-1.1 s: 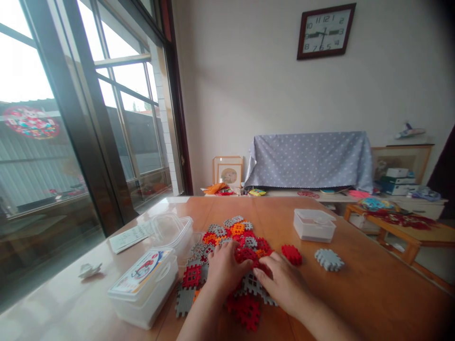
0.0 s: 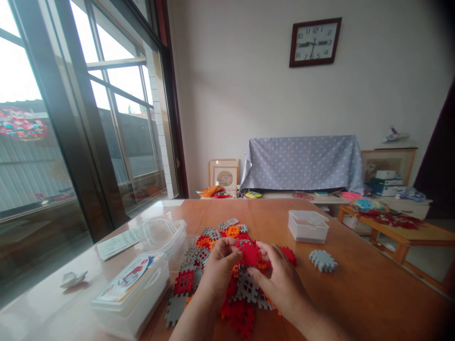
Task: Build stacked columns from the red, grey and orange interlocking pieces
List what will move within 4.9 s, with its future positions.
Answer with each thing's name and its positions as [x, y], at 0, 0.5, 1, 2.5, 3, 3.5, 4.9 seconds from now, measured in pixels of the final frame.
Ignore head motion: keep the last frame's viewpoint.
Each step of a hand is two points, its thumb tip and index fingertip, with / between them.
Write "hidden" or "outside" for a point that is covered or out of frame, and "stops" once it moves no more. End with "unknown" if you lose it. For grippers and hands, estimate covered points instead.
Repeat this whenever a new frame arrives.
solid red interlocking piece: [250, 255] [263, 248] [287, 253] [288, 250] [291, 251] stops
right hand: [254, 268]/[256, 244] [272, 258]/[269, 238] [292, 249]/[289, 238] [298, 248]/[295, 250] [297, 252]/[296, 257] [299, 253]/[297, 258] [298, 253]/[298, 262]

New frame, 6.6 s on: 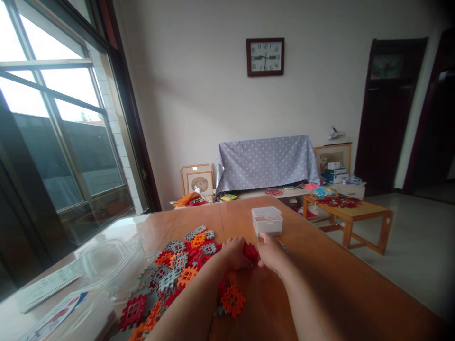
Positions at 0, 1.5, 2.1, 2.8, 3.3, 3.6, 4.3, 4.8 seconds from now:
red lattice interlocking piece: hidden hidden hidden hidden hidden [221, 282] [215, 272] [212, 282]
grey lattice interlocking piece: hidden hidden hidden [200, 301] [205, 292] [209, 278] [216, 302] [216, 302]
left hand: [253, 268]/[247, 248] [241, 234]/[242, 244] unknown
right hand: [259, 243]/[259, 235] [254, 247]/[257, 237] [255, 245]/[256, 236] [212, 290]/[212, 264] [214, 312]/[204, 274] [213, 293]/[206, 262] [211, 261]/[211, 252] [208, 277]/[217, 245]

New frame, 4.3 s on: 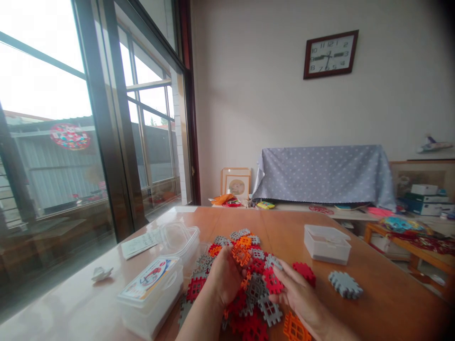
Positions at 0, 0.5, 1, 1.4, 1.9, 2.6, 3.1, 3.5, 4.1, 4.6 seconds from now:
solid red interlocking piece: [304, 270] [304, 270] [304, 270] [304, 270] [304, 270] [304, 270] [304, 270] [304, 270] [308, 268] [298, 251]
stack of red interlocking pieces: [305, 275] [305, 275] [305, 275] [305, 275] [305, 275] [305, 275] [305, 275] [305, 275] [308, 273] [298, 256]
red lattice interlocking piece: [274, 279] [269, 288] [275, 282] [275, 277] [271, 283] [306, 290] [322, 322] stops
left hand: [237, 248]/[244, 246] [239, 245]/[241, 254] [251, 266]/[247, 254] [264, 268]/[265, 265] [267, 279]/[267, 277] [264, 268]/[263, 270] [271, 282]/[274, 265] [308, 281]/[307, 249] [306, 285]/[305, 257] [297, 266]/[295, 244]
right hand: [275, 267]/[269, 257] [272, 282]/[274, 252] [279, 280]/[275, 253] [282, 274]/[276, 252] [272, 278]/[266, 274] [307, 276]/[314, 287] [328, 256]/[328, 266] [344, 246]/[339, 253] [348, 244]/[342, 251] [350, 242]/[340, 247]

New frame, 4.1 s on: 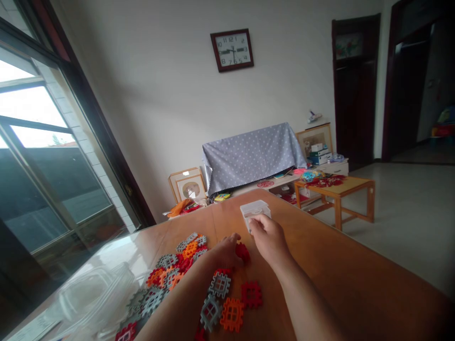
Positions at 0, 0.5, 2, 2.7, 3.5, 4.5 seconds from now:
solid red interlocking piece: [242, 249] [236, 237] [237, 234] [232, 237] stops
stack of red interlocking pieces: [243, 254] [237, 241] [237, 238] [230, 241] stops
left hand: [242, 267]/[240, 240] [236, 251]/[234, 231] [236, 238]/[233, 225] [180, 266]/[183, 258] [182, 297]/[178, 273] [166, 269]/[178, 260]
right hand: [251, 219]/[250, 227] [252, 218]/[250, 224] [251, 218]/[249, 224] [233, 238]/[234, 243] [207, 312]/[209, 268] [205, 278]/[204, 273]

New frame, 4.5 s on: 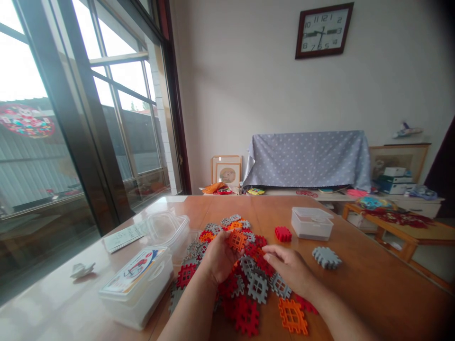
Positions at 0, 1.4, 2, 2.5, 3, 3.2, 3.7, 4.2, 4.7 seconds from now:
orange lattice interlocking piece: [238, 242] [277, 248] [289, 262] [288, 269] stops
orange lattice interlocking piece: [292, 315] [292, 315] [292, 315] [297, 312] [272, 250] [269, 246] [280, 247] [288, 262] [289, 265]
left hand: [232, 233]/[239, 230] [260, 251]/[257, 232] [292, 312]/[289, 297] [301, 331]/[293, 315] [268, 244]/[266, 254] [266, 244]/[261, 249] [269, 244]/[269, 248] [265, 242]/[262, 251] [258, 242]/[255, 250]
right hand: [267, 256]/[261, 251] [283, 241]/[277, 239] [292, 258]/[286, 250] [290, 255]/[287, 251] [289, 240]/[282, 233] [278, 254]/[273, 230] [284, 256]/[278, 235] [298, 272]/[285, 256] [296, 277]/[283, 259]

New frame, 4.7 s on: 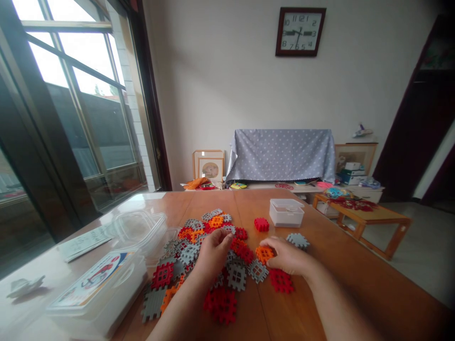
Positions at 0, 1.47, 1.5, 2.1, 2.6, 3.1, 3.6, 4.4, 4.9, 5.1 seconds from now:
red lattice interlocking piece: [281, 279] [281, 279] [281, 279] [273, 289] [253, 255] [245, 239] [241, 234] [236, 235] [242, 238] [239, 239]
left hand: [236, 235]/[233, 242] [284, 316]/[277, 291] [283, 316]/[277, 292] [279, 289]/[275, 284] [248, 256]/[257, 254] [244, 244]/[239, 235] [241, 238]/[235, 241] [237, 239]/[231, 239] [246, 244]/[241, 239] [241, 241]/[235, 235]
right hand: [271, 263]/[260, 248] [266, 256]/[269, 261] [265, 257]/[268, 261] [263, 248]/[265, 250] [256, 249]/[255, 252] [255, 237]/[255, 241] [270, 227]/[267, 228] [251, 246]/[247, 229] [251, 245]/[248, 229] [267, 233]/[262, 223]

